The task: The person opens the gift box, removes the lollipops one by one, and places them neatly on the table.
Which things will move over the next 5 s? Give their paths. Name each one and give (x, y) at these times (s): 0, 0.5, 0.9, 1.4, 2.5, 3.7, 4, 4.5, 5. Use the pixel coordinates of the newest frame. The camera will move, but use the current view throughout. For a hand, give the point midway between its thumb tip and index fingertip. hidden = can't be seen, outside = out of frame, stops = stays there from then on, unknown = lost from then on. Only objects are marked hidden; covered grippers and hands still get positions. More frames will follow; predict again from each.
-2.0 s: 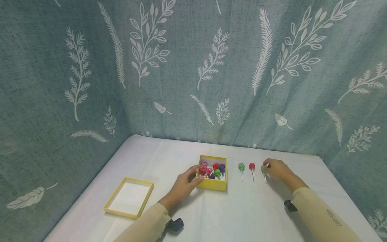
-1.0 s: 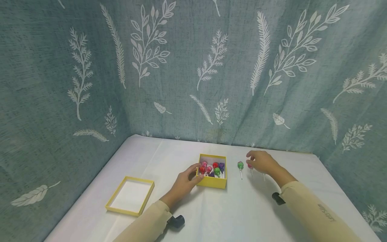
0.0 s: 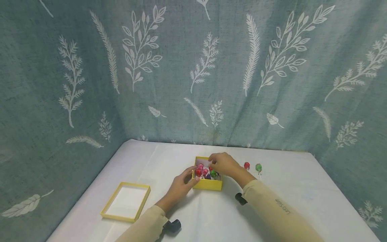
red lollipop: (199, 173) (199, 173) (198, 170) (197, 170) (200, 166) (215, 158) (219, 158) (227, 159) (236, 160)
right hand: (204, 163) (194, 167) (193, 172) (193, 171) (195, 164) (207, 156) (212, 156) (219, 156) (229, 157)

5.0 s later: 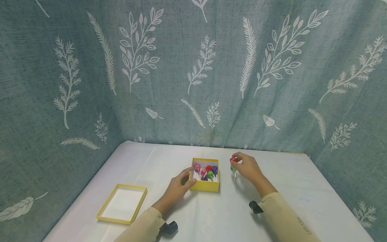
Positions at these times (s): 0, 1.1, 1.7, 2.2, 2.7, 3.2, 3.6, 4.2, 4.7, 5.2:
red lollipop: (233, 161) (251, 165) (260, 166) (266, 168) (266, 168) (266, 168) (266, 169) (266, 169) (264, 169) (268, 169)
right hand: (226, 158) (245, 162) (252, 164) (258, 165) (258, 166) (259, 167) stops

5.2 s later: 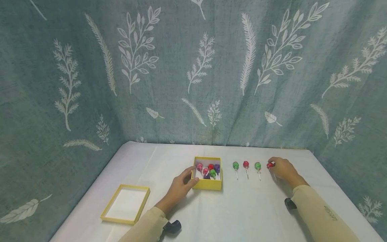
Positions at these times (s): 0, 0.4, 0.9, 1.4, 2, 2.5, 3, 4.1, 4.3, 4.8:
right hand: (263, 166) (264, 164) (256, 160) (237, 158) (220, 158) (207, 159) (201, 163) (198, 171) (197, 172) (196, 168)

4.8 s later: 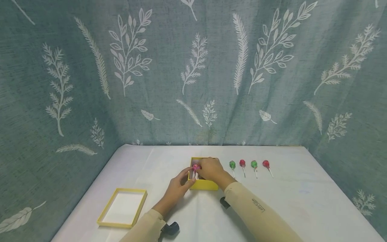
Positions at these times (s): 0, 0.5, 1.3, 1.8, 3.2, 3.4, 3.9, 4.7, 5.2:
pink lollipop: hidden (201, 162) (212, 159) (221, 158) (254, 163) (258, 163) (268, 163) (277, 163) (279, 164)
right hand: (192, 168) (193, 160) (206, 157) (214, 156) (247, 161) (252, 161) (262, 160) (269, 161) (271, 162)

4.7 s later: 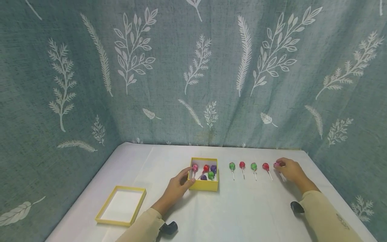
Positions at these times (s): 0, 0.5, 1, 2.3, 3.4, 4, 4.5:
right hand: (269, 164) (271, 165) (272, 166) (276, 167) (275, 168) (268, 164) (251, 161)

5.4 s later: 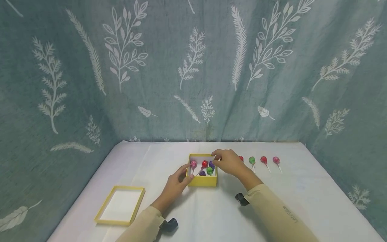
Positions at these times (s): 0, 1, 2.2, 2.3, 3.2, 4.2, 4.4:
purple lollipop: (202, 173) hidden (201, 162) (203, 161) (225, 158) (237, 177) (236, 178)
right hand: (206, 159) (196, 173) (195, 162) (196, 160) (217, 157) (230, 176) (228, 179)

